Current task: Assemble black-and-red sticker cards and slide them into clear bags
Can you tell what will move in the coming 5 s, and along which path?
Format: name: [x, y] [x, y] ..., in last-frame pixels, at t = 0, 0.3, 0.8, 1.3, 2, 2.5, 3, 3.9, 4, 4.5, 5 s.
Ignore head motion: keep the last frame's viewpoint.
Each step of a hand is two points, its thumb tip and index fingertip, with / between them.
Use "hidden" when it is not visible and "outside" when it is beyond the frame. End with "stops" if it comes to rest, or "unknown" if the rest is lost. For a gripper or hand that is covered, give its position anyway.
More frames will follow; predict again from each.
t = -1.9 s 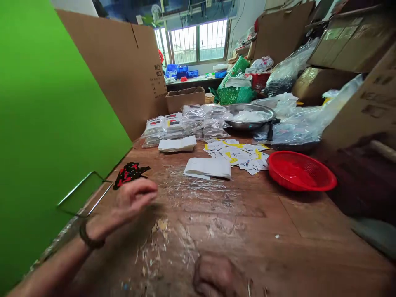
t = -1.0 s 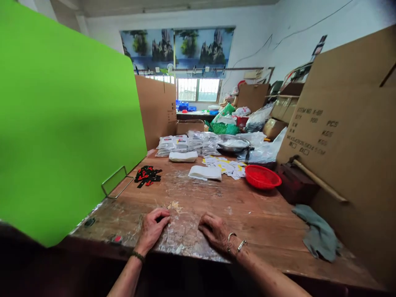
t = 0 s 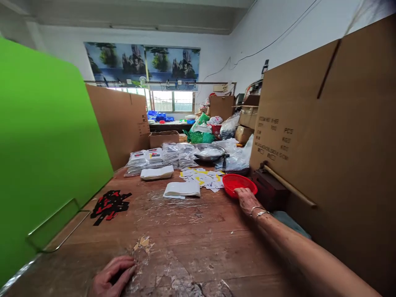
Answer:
grey-green cloth: [290, 223] [290, 223] [290, 223] [290, 223] [290, 223] [281, 225] [207, 229] [223, 228] [220, 228] [203, 234] [163, 246]
black-and-red sticker: hidden hidden hidden hidden hidden hidden [155, 217] [183, 232] stops
right hand: [240, 196]/[234, 193] [228, 196]/[219, 189] [185, 196]/[181, 185] [208, 191]/[205, 188] [220, 231]/[212, 226] [280, 234]/[280, 231] [207, 234]/[206, 229] [222, 217]/[224, 215] [220, 216]/[222, 215] [199, 228]/[201, 222] [173, 250]/[160, 237]

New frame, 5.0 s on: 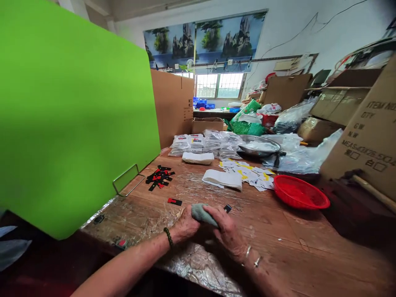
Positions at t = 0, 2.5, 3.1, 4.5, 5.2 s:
grey-green cloth: [204, 216] [231, 215] [222, 230] [257, 268] [224, 274]
pile of black-and-red stickers: [160, 177] [159, 207] stops
left hand: [207, 224]/[206, 217] [172, 203]/[174, 197] [174, 194]/[169, 195] [171, 185]/[169, 185] [215, 227]/[211, 230]
right hand: [213, 223]/[202, 208] [236, 219]/[236, 207] [223, 227]/[217, 212] [260, 246]/[259, 233] [231, 255]/[220, 230]

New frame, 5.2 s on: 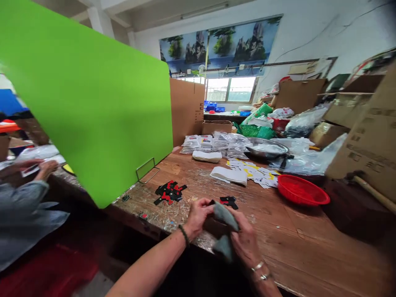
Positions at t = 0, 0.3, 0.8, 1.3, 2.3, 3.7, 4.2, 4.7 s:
grey-green cloth: [225, 229] [261, 243] [257, 243] [257, 243] [260, 243] hidden [261, 248] [224, 239]
black-and-red sticker: [211, 203] [228, 201] hidden hidden hidden hidden hidden hidden
black-and-red sticker: hidden hidden hidden [176, 187] [228, 202] hidden hidden hidden
left hand: [220, 205]/[216, 208] [224, 197]/[225, 195] [179, 195]/[179, 195] [180, 187]/[177, 188] [227, 199]/[229, 198] [210, 199]/[213, 190] [176, 196]/[175, 189] [174, 186]/[170, 185]
right hand: [232, 228]/[224, 209] [271, 238]/[270, 226] [266, 236]/[264, 224] [266, 237]/[263, 224] [268, 236]/[266, 225] unknown

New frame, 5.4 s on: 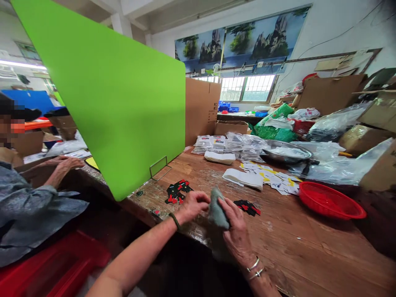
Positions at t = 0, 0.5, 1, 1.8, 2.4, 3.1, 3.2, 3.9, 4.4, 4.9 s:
grey-green cloth: [218, 219] [275, 255] [272, 255] [216, 215] [257, 230] [272, 234] [265, 233] [280, 240] [284, 253] [241, 225]
black-and-red sticker: [209, 206] [245, 205] hidden hidden hidden hidden hidden hidden hidden hidden
black-and-red sticker: hidden hidden [184, 182] hidden hidden hidden hidden [258, 217] [262, 220] hidden
left hand: [208, 203]/[208, 203] [239, 202]/[241, 197] [186, 174]/[186, 177] [219, 200]/[215, 195] [255, 211]/[249, 207] [269, 223]/[265, 219] [267, 228]/[262, 222] [250, 210]/[252, 208] [179, 197]/[186, 197] [205, 206]/[212, 208]
right hand: [227, 225]/[220, 203] [285, 249]/[283, 236] [285, 253]/[281, 236] [223, 215]/[213, 195] [255, 206]/[249, 208] [277, 213]/[274, 216] [272, 213]/[269, 215] [289, 240]/[284, 226] [294, 257]/[288, 242] [254, 240]/[246, 216]

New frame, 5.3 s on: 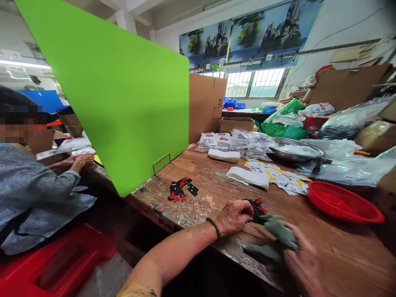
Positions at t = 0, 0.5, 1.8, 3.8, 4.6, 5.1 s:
grey-green cloth: [274, 239] [293, 259] [265, 230] [283, 254] [261, 231] [263, 248]
black-and-red sticker: [258, 219] [269, 215] [269, 215] hidden hidden hidden
black-and-red sticker: hidden hidden hidden [189, 178] [238, 203] hidden
right hand: [286, 247]/[276, 226] [310, 266]/[305, 244] [263, 212]/[260, 213] [292, 247]/[292, 235] [269, 231]/[264, 210] [276, 250]/[272, 232]

